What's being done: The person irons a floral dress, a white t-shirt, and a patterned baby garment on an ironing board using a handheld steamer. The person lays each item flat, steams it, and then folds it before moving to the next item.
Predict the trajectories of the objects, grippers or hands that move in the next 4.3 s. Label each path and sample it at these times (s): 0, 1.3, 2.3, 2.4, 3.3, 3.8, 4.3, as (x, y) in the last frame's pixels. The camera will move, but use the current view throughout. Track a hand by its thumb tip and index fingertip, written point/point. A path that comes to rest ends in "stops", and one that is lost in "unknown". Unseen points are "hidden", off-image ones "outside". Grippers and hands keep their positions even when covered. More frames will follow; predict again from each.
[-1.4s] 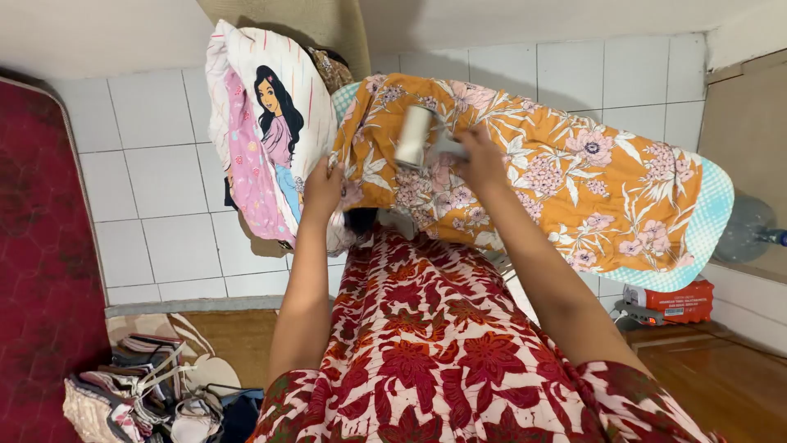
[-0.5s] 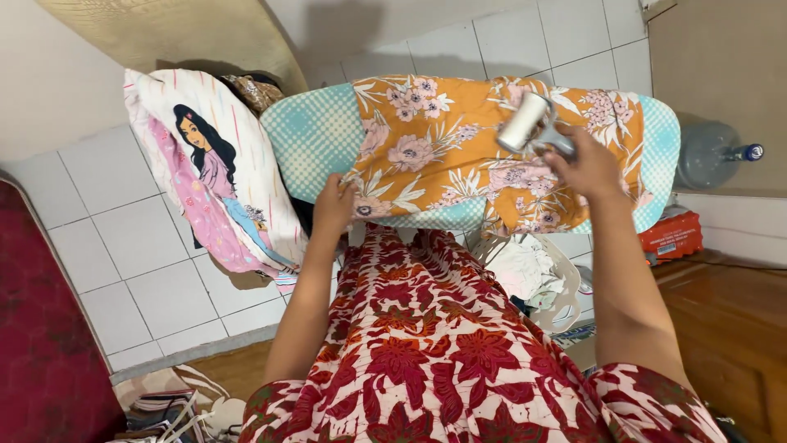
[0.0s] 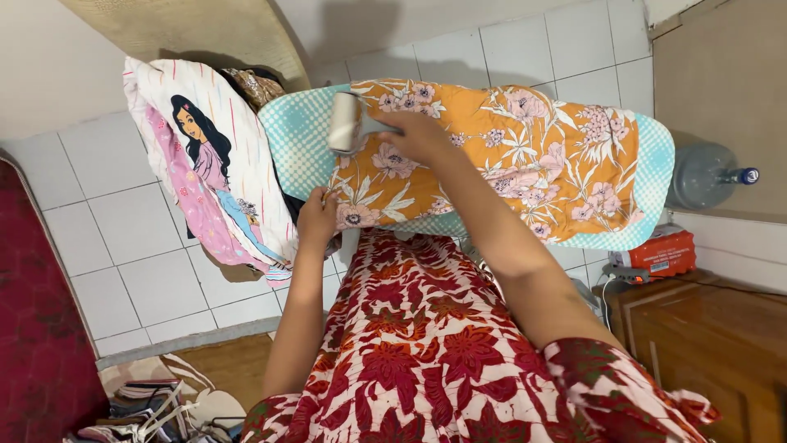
orange floral dress: (492, 160) (487, 157) (498, 150) (498, 148) (521, 160) (521, 158) (489, 134)
lint roller with gray handle: (357, 124) (531, 217) (478, 184) (491, 186) (586, 199) (638, 190) (549, 167)
left hand: (334, 193)/(328, 191) (348, 184)/(341, 188) (343, 190)/(340, 190) (345, 192)/(341, 188) (489, 212)/(489, 204) (488, 210)/(485, 207) (490, 209)/(487, 210)
right hand: (382, 139)/(377, 120) (548, 239)/(556, 229) (485, 201)/(486, 175) (492, 201)/(498, 175) (580, 226)/(597, 207) (593, 213)/(614, 208) (504, 203)/(518, 183)

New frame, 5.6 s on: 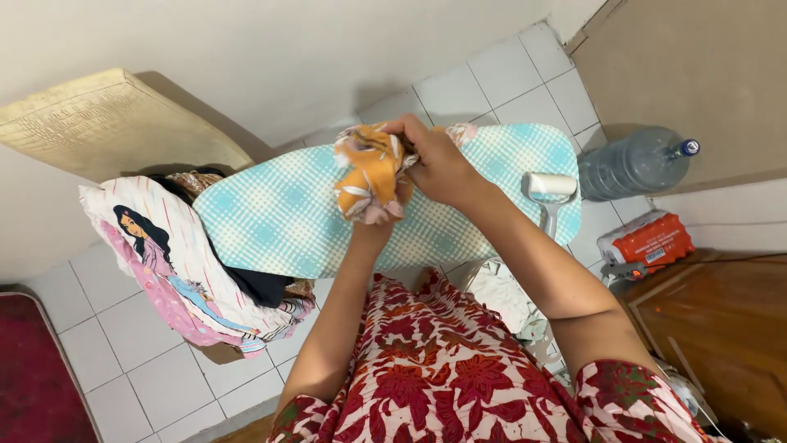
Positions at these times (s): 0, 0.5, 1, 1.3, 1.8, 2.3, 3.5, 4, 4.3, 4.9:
orange floral dress: (373, 172) (370, 134) (388, 62) (405, 177) (394, 185) (403, 99) (392, 190) (409, 191) (412, 194) (424, 190)
lint roller with gray handle: (550, 197) (550, 197) (550, 197) (550, 197) (550, 197) (550, 197) (542, 224) (413, 251) (495, 229) (470, 198)
left hand: (407, 194)/(387, 170) (338, 134)/(342, 120) (259, 55)/(252, 23) (324, 237)/(332, 213) (333, 245)/(324, 235) (240, 133)/(214, 112) (324, 261)/(322, 263) (329, 257)/(324, 250) (317, 258)/(315, 247) (334, 244)/(331, 241)
right hand: (401, 159)/(392, 129) (430, 110)/(409, 103) (605, 1)/outside (561, 192)/(549, 185) (513, 217)/(503, 210) (673, 71)/(666, 62) (576, 237)/(557, 221) (433, 244)/(433, 247) (526, 236)/(509, 217) (495, 198)/(492, 197)

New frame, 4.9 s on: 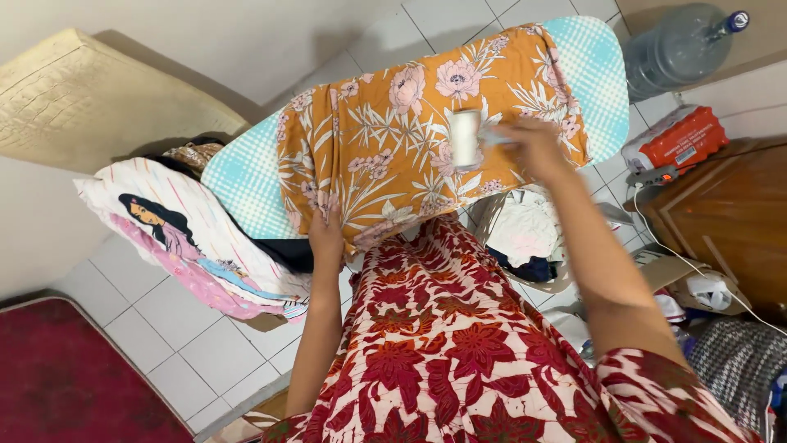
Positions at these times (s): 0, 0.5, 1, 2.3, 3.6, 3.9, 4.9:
orange floral dress: (424, 135) (419, 151) (409, 151) (402, 161) (436, 134) (445, 134) (442, 154)
lint roller with gray handle: (476, 138) (400, 125) (551, 95) (562, 88) (440, 181) (351, 186) (302, 165)
left hand: (335, 206)/(331, 203) (342, 193)/(327, 171) (337, 185)/(325, 182) (370, 166)/(355, 154) (286, 217)/(285, 218) (296, 217)/(298, 220) (288, 202)/(290, 203)
right hand: (503, 135)/(500, 134) (433, 129)/(417, 121) (570, 118)/(558, 99) (582, 123)/(586, 94) (479, 186)/(452, 172) (388, 183)/(371, 179) (347, 160)/(317, 156)

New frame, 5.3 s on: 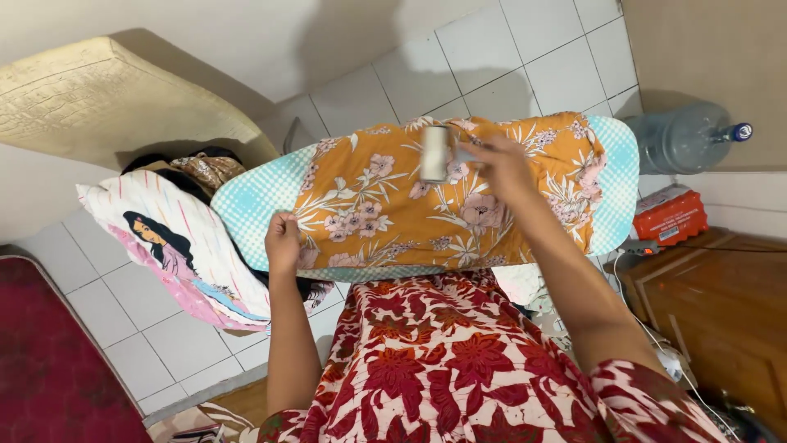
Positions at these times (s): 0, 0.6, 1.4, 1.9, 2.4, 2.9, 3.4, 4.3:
orange floral dress: (445, 197) (442, 192) (464, 178) (455, 182) (450, 165) (425, 178) (430, 171) (421, 164)
lint roller with gray handle: (444, 153) (444, 141) (556, 124) (637, 211) (609, 194) (588, 210) (385, 238) (417, 180)
left hand: (293, 215)/(297, 217) (347, 151)/(317, 157) (360, 160)/(366, 153) (302, 238)/(301, 220) (341, 238)/(343, 230) (309, 249)/(305, 236) (347, 253)/(348, 250) (356, 239)/(339, 234)
right hand: (465, 156)/(463, 157) (481, 158)/(466, 138) (559, 167)/(566, 151) (647, 252)/(664, 227) (629, 224)/(631, 194) (615, 232)/(599, 207) (429, 239)/(403, 227) (452, 183)/(429, 169)

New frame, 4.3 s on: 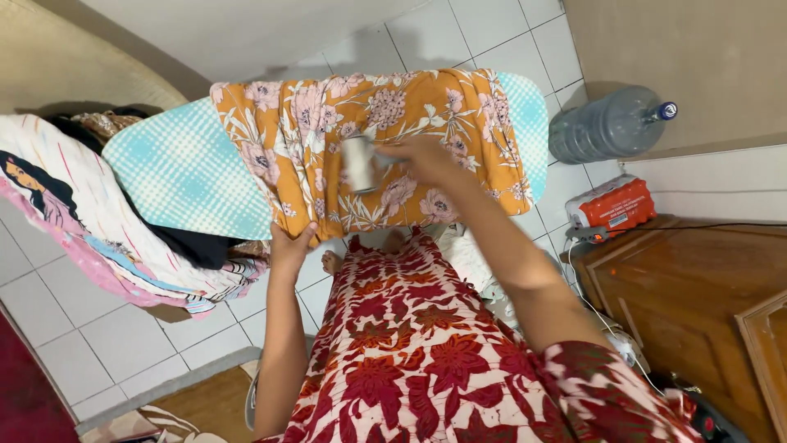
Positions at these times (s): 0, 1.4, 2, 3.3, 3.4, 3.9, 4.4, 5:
orange floral dress: (375, 148) (397, 162) (407, 159) (418, 157) (414, 155) (417, 154) (420, 155) (414, 178)
lint roller with gray handle: (369, 162) (318, 157) (372, 170) (466, 184) (466, 186) (306, 217) (409, 178) (309, 152)
left hand: (310, 226)/(294, 221) (244, 161)/(253, 169) (241, 184)/(233, 183) (262, 201)/(260, 200) (270, 204)/(266, 202) (253, 217)/(254, 217) (257, 219)/(254, 223) (245, 243)/(240, 246)
right hand: (404, 166)/(380, 151) (358, 172)/(339, 146) (401, 188)/(382, 161) (477, 200)/(486, 187) (482, 205)/(493, 187) (336, 226)/(331, 210) (422, 192)/(420, 173) (337, 161)/(329, 143)

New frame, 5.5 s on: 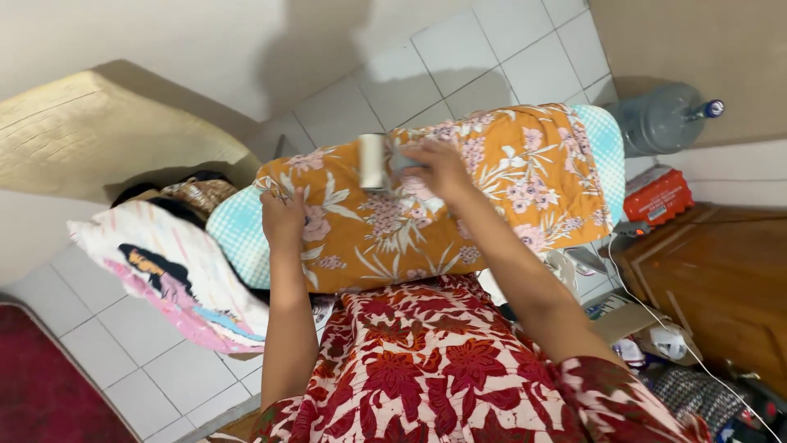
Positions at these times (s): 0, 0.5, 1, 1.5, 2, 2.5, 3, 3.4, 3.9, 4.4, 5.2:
orange floral dress: (437, 199) (411, 185) (411, 187) (427, 185) (438, 166) (432, 168) (423, 169) (417, 172) (414, 176) (425, 175) (448, 178)
lint roller with gray handle: (382, 161) (525, 149) (480, 125) (553, 210) (383, 217) (506, 189) (451, 170) (532, 169) (554, 197) (352, 188) (333, 157)
left hand: (300, 192)/(276, 196) (304, 185)/(298, 185) (360, 179)/(359, 179) (317, 251)/(318, 242) (338, 241)/(331, 239) (338, 242)/(328, 237) (339, 226)/(306, 218) (326, 233)/(299, 225) (323, 232)/(308, 224) (307, 227)/(305, 220) (305, 218)/(304, 214)
right hand: (411, 173)/(407, 151) (534, 172)/(541, 152) (499, 152)/(503, 137) (574, 234)/(580, 211) (417, 224)/(402, 205) (521, 208)/(521, 182) (471, 182)/(462, 157) (552, 194)/(555, 169) (575, 214)/(571, 189) (378, 196)/(369, 172) (358, 176)/(356, 151)

